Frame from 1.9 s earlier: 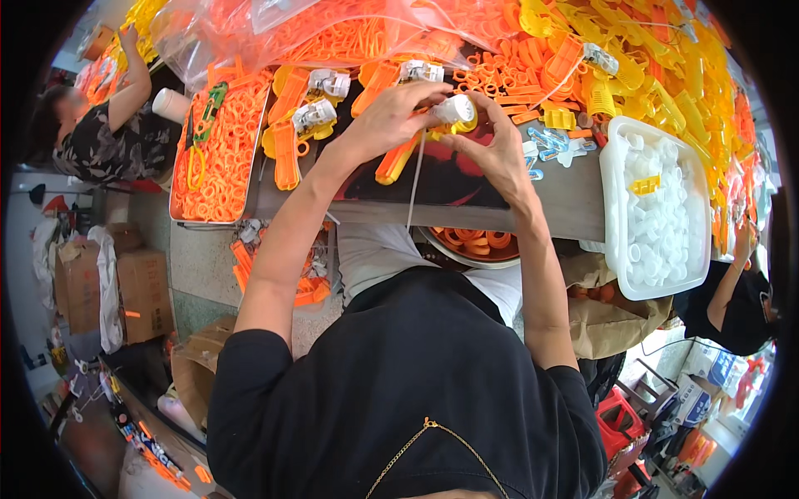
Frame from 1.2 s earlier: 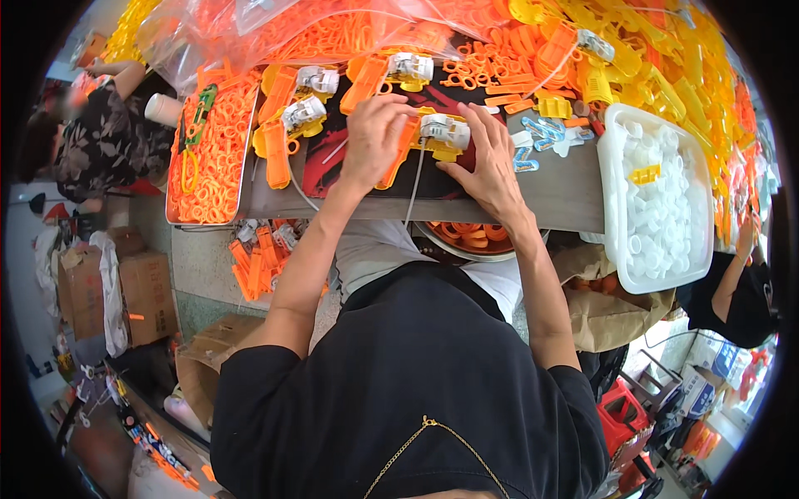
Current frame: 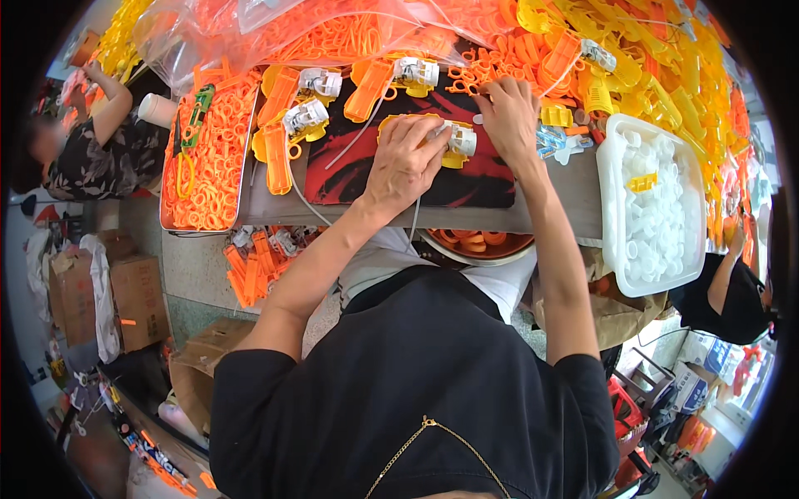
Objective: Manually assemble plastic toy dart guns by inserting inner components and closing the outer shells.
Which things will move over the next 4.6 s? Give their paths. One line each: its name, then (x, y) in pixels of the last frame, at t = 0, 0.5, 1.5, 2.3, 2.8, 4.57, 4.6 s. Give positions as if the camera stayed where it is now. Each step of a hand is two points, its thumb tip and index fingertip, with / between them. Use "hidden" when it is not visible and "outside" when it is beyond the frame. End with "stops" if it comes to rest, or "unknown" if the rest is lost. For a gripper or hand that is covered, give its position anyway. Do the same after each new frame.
orange trigger ring: hidden (481, 175) hidden (425, 162) hidden hidden hidden
left hand: (441, 150)/(450, 133) (426, 162)/(419, 145) (430, 144)/(416, 132) (430, 140)/(415, 127) (435, 134)/(434, 126) (428, 151)/(437, 134) (427, 151)/(436, 134)
right hand: (480, 96)/(484, 91) (475, 187)/(490, 180) (440, 182)/(430, 160) (430, 188)/(423, 161) (452, 158)/(460, 124) (449, 148)/(448, 129) (448, 148)/(446, 128)

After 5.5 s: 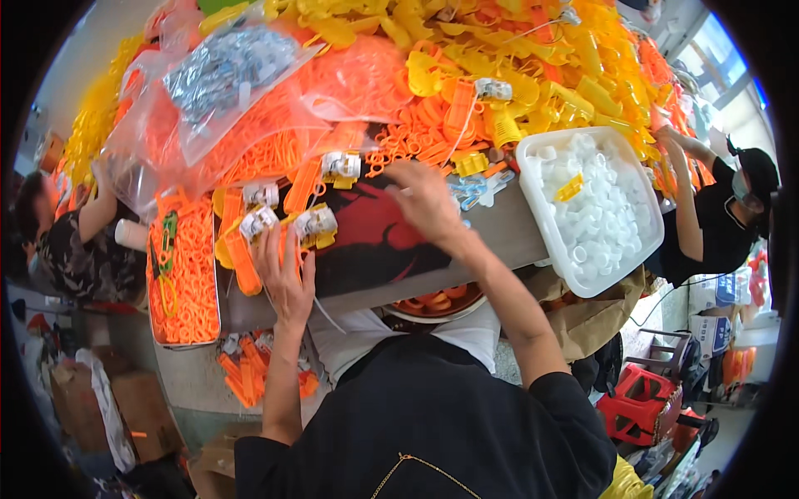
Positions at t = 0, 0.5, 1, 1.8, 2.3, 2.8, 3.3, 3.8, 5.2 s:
yellow gun shell half: hidden hidden hidden hidden (484, 4) (407, 105) (389, 211) (388, 211) (370, 235)
yellow gun shell half: hidden hidden (469, 35) (425, 23) (361, 35) hidden hidden hidden hidden
left hand: (310, 252)/(296, 225) (376, 272)/(372, 253) (373, 277)/(370, 257) (376, 273)/(373, 253) (377, 271)/(374, 253) (357, 274)/(350, 260) (295, 344)/(292, 339) (276, 330)/(258, 334) (377, 329)/(343, 337)
right hand: (390, 191)/(388, 172) (489, 72)/(502, 56) (447, 47)/(456, 31) (454, 47)/(447, 38) (501, 24)/(499, 26) (465, 129)/(455, 116) (439, 230)/(420, 206) (431, 225)/(419, 207) (388, 287)/(367, 288)

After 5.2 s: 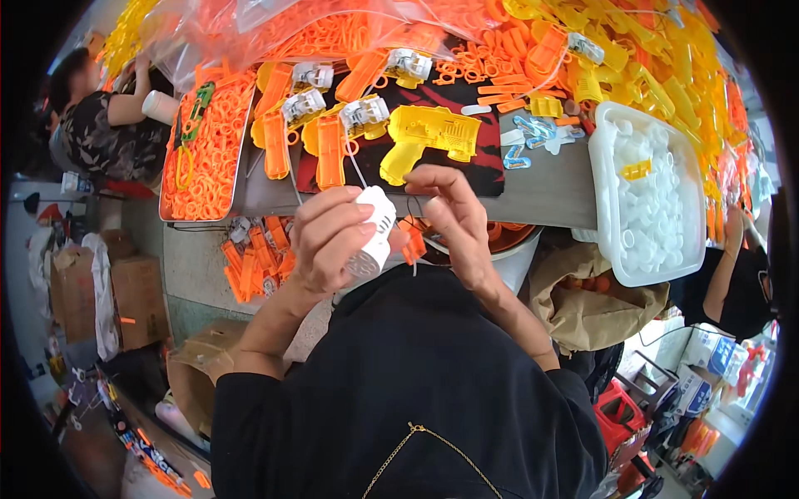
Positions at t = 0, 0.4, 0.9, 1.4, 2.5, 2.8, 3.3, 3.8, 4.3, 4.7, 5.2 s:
yellow gun shell half: (428, 133) (428, 133) (428, 133) (428, 133) (454, 131) (462, 130) (473, 132) (440, 126) (453, 124) (446, 121) (446, 121)
white motor mechanism with tube: (372, 231) (401, 204) (414, 191) (515, 234) (492, 174) (492, 174) (492, 174) (492, 174) (480, 156) (452, 176) (452, 176)
orange grip insert: (411, 240) (430, 227) (436, 219) (476, 224) (556, 145) (556, 145) (556, 145) (556, 145) (534, 148) (540, 135) (539, 139)
left hand: (409, 236)/(372, 230) (438, 205)/(402, 194) (452, 192)/(414, 181) (430, 215)/(438, 201) (439, 132)/(442, 113) (446, 131)/(452, 111) (453, 133)/(459, 113) (442, 139)/(444, 132) (455, 141)/(447, 140) (473, 131)/(470, 124) (469, 156)/(473, 144)
right hand: (437, 192)/(409, 190) (451, 213)/(448, 175) (449, 178)/(457, 150) (549, 173)/(516, 152) (479, 152)/(485, 151) (479, 153)/(489, 155) (480, 148)/(489, 148) (462, 141)/(477, 144) (554, 163)/(551, 134) (553, 153)/(563, 130) (559, 143)/(560, 122)

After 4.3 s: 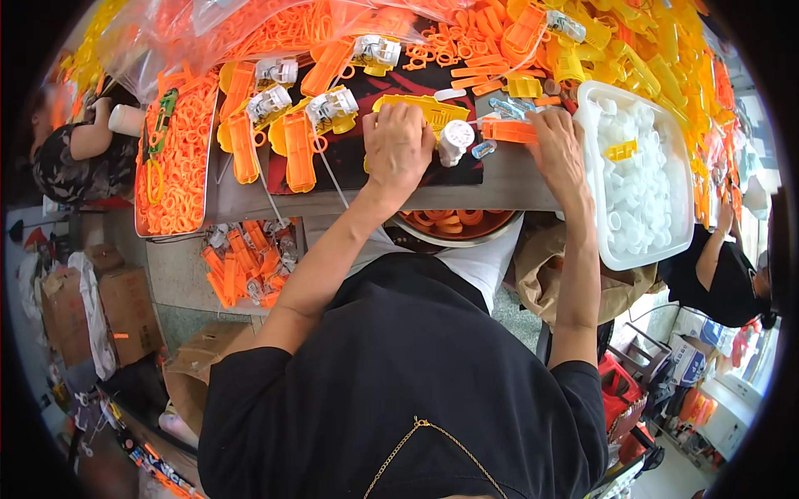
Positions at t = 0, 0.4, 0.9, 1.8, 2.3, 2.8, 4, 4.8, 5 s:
white motor mechanism with tube: (454, 142) (427, 164) (427, 164) (427, 164) (442, 138) (453, 136) (452, 139) (455, 131) (456, 126)
orange grip insert: (511, 131) (517, 119) (516, 123) (389, 128) (392, 128) (403, 125) (407, 116) (403, 113) (413, 109)
left hand: (428, 128)/(419, 128) (446, 117)/(443, 111) (443, 144)/(446, 132) (387, 153)/(395, 119) (398, 154)/(400, 132) (407, 149)/(410, 129) (417, 137)/(414, 119) (416, 132)/(413, 111) (428, 128)/(426, 115)
right hand: (533, 144)/(528, 114) (532, 136)/(541, 111) (538, 125)/(538, 103) (440, 170)/(457, 155) (439, 129)/(467, 127) (437, 117)/(431, 109) (444, 113)/(441, 114) (449, 155)/(441, 120) (458, 151)/(448, 125)

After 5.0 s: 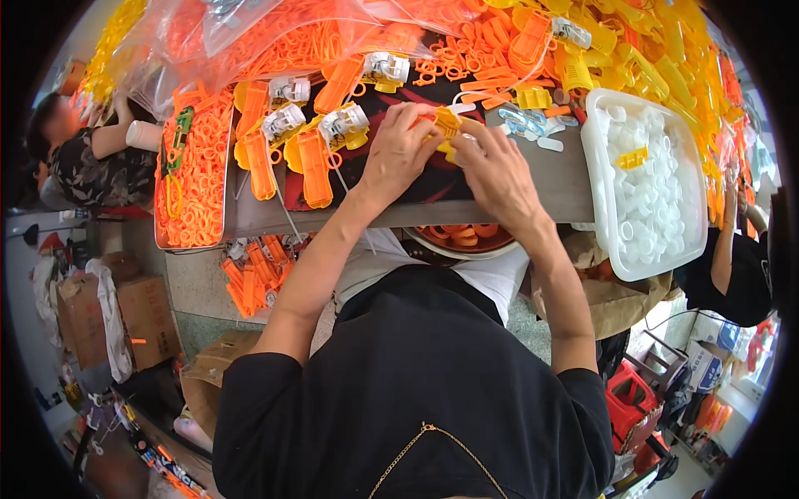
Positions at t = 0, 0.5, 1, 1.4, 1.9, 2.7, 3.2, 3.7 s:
yellow gun shell half: (442, 125) (438, 137) (439, 145) (439, 145) (442, 140) (449, 132) stops
white motor mechanism with tube: (467, 140) (460, 130) (441, 122) (430, 124) (428, 122) (435, 115) (447, 114) (454, 116)
orange grip insert: (422, 126) (410, 131) (412, 133) hidden hidden (393, 164) stops
left hand: (439, 143)/(436, 130) (428, 149)/(428, 133) (437, 134)/(443, 102) (427, 137)/(432, 102) (431, 137)/(436, 104) (422, 126)/(432, 91) (431, 128)/(447, 98) (436, 131)/(454, 100)
right hand: (469, 166)/(458, 140) (481, 109)/(479, 122) (471, 117)/(473, 107) (477, 143)/(471, 132) (436, 165)/(431, 148) (446, 158)/(471, 90) (450, 153)/(473, 89) (452, 149)/(474, 87)

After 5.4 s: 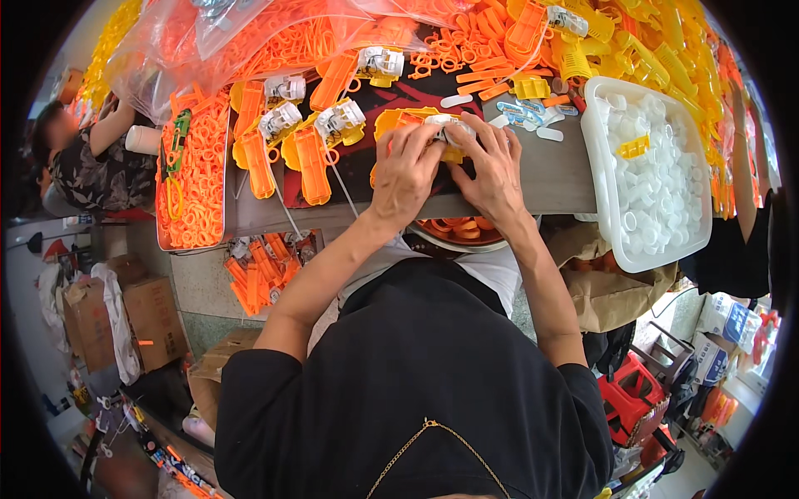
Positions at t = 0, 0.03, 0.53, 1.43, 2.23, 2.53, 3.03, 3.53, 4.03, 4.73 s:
yellow gun shell half: (418, 126) (418, 126) (417, 123) (422, 126) (420, 127) (417, 128) (418, 130) (449, 58) (458, 43) (450, 41)
white motor mechanism with tube: (447, 128) (447, 129) (449, 127) (448, 121) (446, 125) (445, 126) (441, 128) (473, 49) (478, 37) (472, 39)
orange grip insert: (399, 135) (399, 135) hidden hidden hidden hidden (399, 156) (437, 87) (433, 73) (428, 54)
orange trigger ring: hidden hidden hidden (475, 167) (420, 155) (427, 137) (439, 109) (450, 82) (450, 75) (449, 65)
left hand: (438, 159)/(440, 146) (436, 164)/(440, 150) (430, 151)/(439, 129) (442, 142)/(424, 123) (414, 135)/(409, 127) (415, 133)/(407, 125) (415, 140)/(407, 111) (445, 87)/(448, 29) (461, 80)/(464, 23) (478, 159)/(478, 136)
right hand: (457, 161)/(452, 125) (456, 159)/(452, 125) (451, 146)/(452, 125) (476, 179)/(481, 170) (422, 168)/(422, 151) (429, 171)/(422, 150) (425, 183)/(416, 157) (511, 153)/(511, 138) (519, 163)/(518, 142) (639, 72)/(643, 51)

